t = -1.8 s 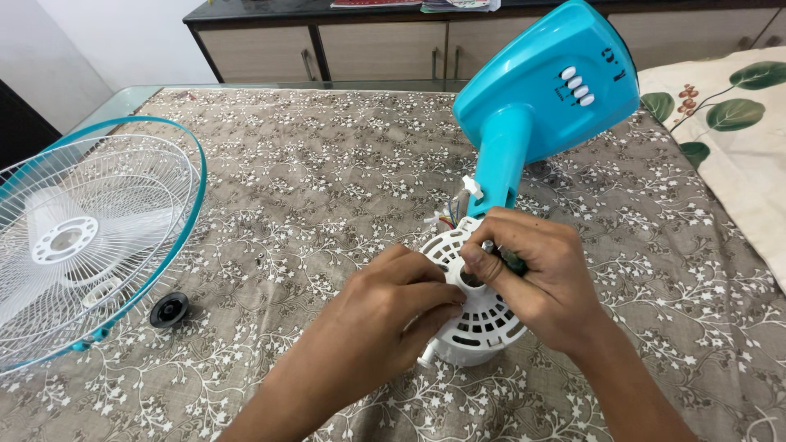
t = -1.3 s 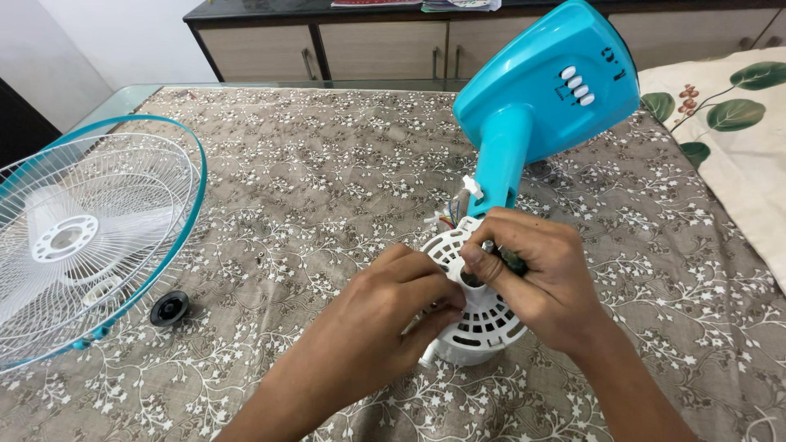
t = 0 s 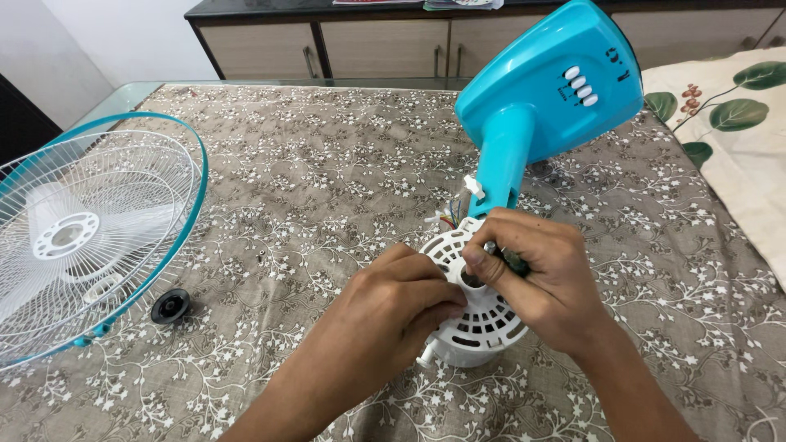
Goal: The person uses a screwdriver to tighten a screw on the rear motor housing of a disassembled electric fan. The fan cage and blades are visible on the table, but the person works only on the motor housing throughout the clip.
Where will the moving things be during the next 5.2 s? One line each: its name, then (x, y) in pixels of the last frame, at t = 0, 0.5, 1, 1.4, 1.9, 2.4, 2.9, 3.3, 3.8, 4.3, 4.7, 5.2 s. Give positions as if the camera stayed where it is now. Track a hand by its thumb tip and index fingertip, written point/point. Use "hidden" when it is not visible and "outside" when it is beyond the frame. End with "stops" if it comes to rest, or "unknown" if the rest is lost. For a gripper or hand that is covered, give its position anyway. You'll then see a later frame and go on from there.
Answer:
left hand: (448, 323)/(457, 309) (451, 319)/(449, 308) (445, 324)/(458, 306) (446, 321)/(449, 307) (449, 326)/(457, 314) (442, 328)/(462, 307) (440, 325)/(460, 308) (440, 324)/(458, 305) (443, 324)/(451, 311) (438, 337)/(443, 331) (439, 343)/(458, 327) (443, 328)/(453, 310)

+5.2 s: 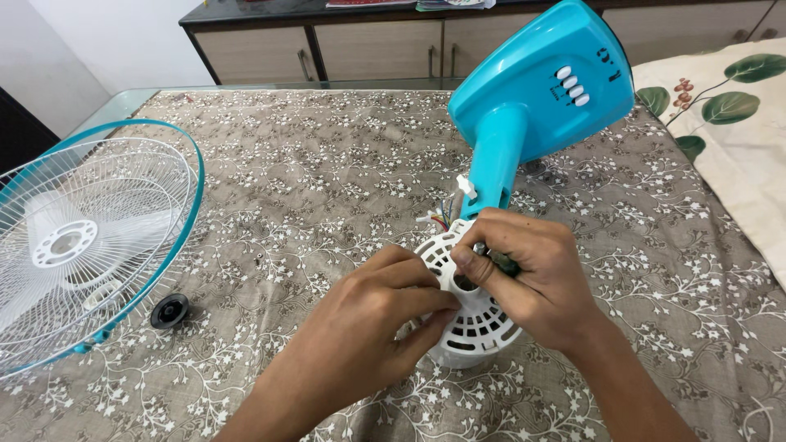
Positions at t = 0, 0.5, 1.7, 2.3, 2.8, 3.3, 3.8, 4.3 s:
left hand: (441, 327)/(451, 310) (451, 320)/(438, 304) (453, 317)/(440, 300) (445, 324)/(442, 309) (452, 336)/(449, 322) (443, 329)/(443, 312) (455, 321)/(459, 303) (455, 318)/(458, 303)

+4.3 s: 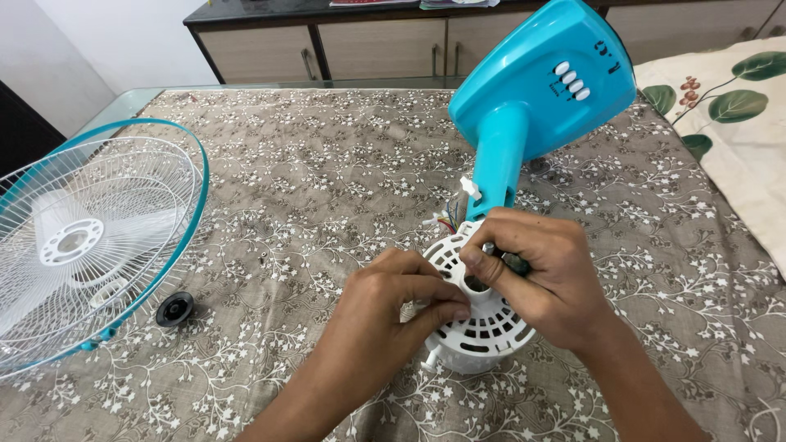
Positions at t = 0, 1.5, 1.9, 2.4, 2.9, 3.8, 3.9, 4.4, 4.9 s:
green-handled screwdriver: (513, 262) (508, 263) (511, 263) (510, 264) (510, 263) (513, 265) (514, 267) (514, 265) (526, 249)
left hand: (459, 317)/(463, 303) (452, 324)/(467, 310) (449, 323)/(467, 308) (447, 330)/(459, 314) (455, 329)/(460, 313) (459, 335)/(449, 318) (459, 331)/(453, 316) (462, 331)/(459, 315) (495, 356)/(460, 278)
right hand: (464, 255)/(468, 260) (461, 256)/(469, 262) (462, 256)/(468, 262) (461, 257)/(466, 261) (459, 258)/(468, 260) (462, 260)/(473, 264) (462, 260)/(473, 265) (463, 261)/(474, 265) (479, 259)/(488, 262)

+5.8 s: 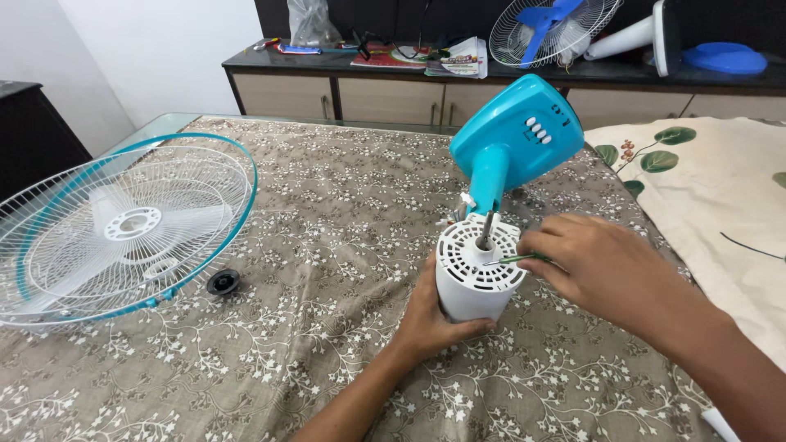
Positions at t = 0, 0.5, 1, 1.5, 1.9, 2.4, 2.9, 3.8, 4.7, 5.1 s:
teal fan body with white motor housing: (486, 187) (483, 187) (483, 187) (482, 186) (485, 185) (486, 169) (485, 173) (486, 167) stops
green-handled screwdriver: (528, 257) (498, 254) (496, 255) (493, 254) (492, 251) (481, 256) (482, 259) (481, 251) (477, 245) (481, 253)
right hand: (522, 274)/(525, 248) (508, 267)/(504, 247) (510, 265)/(517, 249) (504, 264)/(512, 248) (517, 248)/(491, 244) (509, 245)/(497, 245) (514, 247)/(513, 243) (494, 248)/(490, 245) (488, 249)/(475, 246) (489, 245)/(500, 244)

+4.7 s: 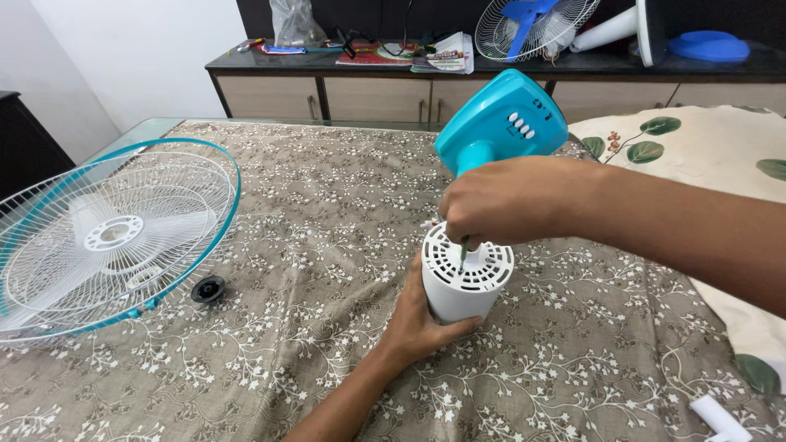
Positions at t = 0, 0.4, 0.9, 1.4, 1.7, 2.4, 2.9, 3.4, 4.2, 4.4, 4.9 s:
green-handled screwdriver: (464, 246) (469, 253) (472, 241) (480, 239) (480, 236) (469, 247) (470, 240) (472, 237) (465, 241) (465, 252) (465, 254)
right hand: (475, 250)/(463, 247) (477, 246)/(488, 244) (482, 245)/(461, 243) (478, 257)/(482, 247) (479, 250)/(472, 239) (477, 253)/(477, 243) (489, 248)/(463, 233) (474, 256)/(469, 250) (475, 242)/(469, 239) (472, 253)/(465, 244) (468, 249)/(462, 229)

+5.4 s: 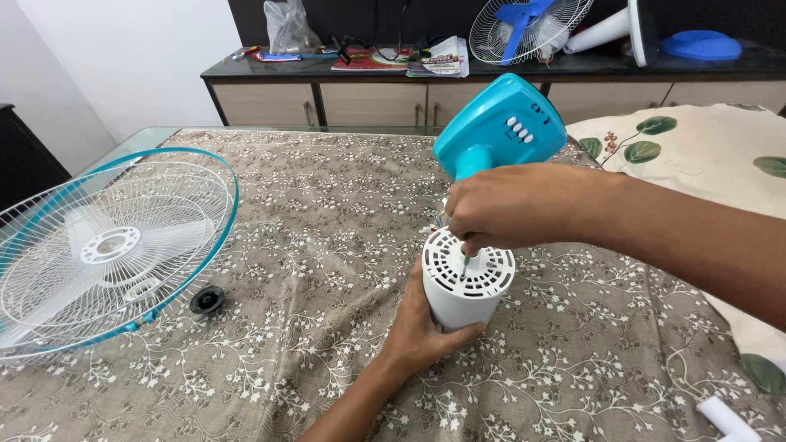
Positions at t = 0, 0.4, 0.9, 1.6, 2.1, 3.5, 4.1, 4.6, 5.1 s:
teal fan body with white motor housing: (472, 166) (473, 166) (472, 171) (469, 173) (467, 168) (474, 191) (467, 183) (467, 191) (462, 193)
green-handled screwdriver: (467, 259) (466, 258) (466, 261) (473, 250) (466, 247) (500, 248) (488, 241) (537, 284) (516, 243)
left hand: (482, 330)/(436, 245) (482, 329)/(434, 245) (481, 327)/(438, 245) (482, 329)/(436, 244) (479, 330)/(437, 245) (491, 318)/(423, 232) (492, 303)/(425, 232) (492, 314)/(415, 235) (493, 315)/(435, 238)
right hand: (471, 261)/(466, 246) (473, 265)/(466, 246) (470, 264)/(468, 248) (484, 259)/(467, 251) (477, 258)/(469, 257) (468, 245)/(467, 227) (474, 243)/(460, 228) (514, 264)/(508, 252) (499, 234)/(481, 252)

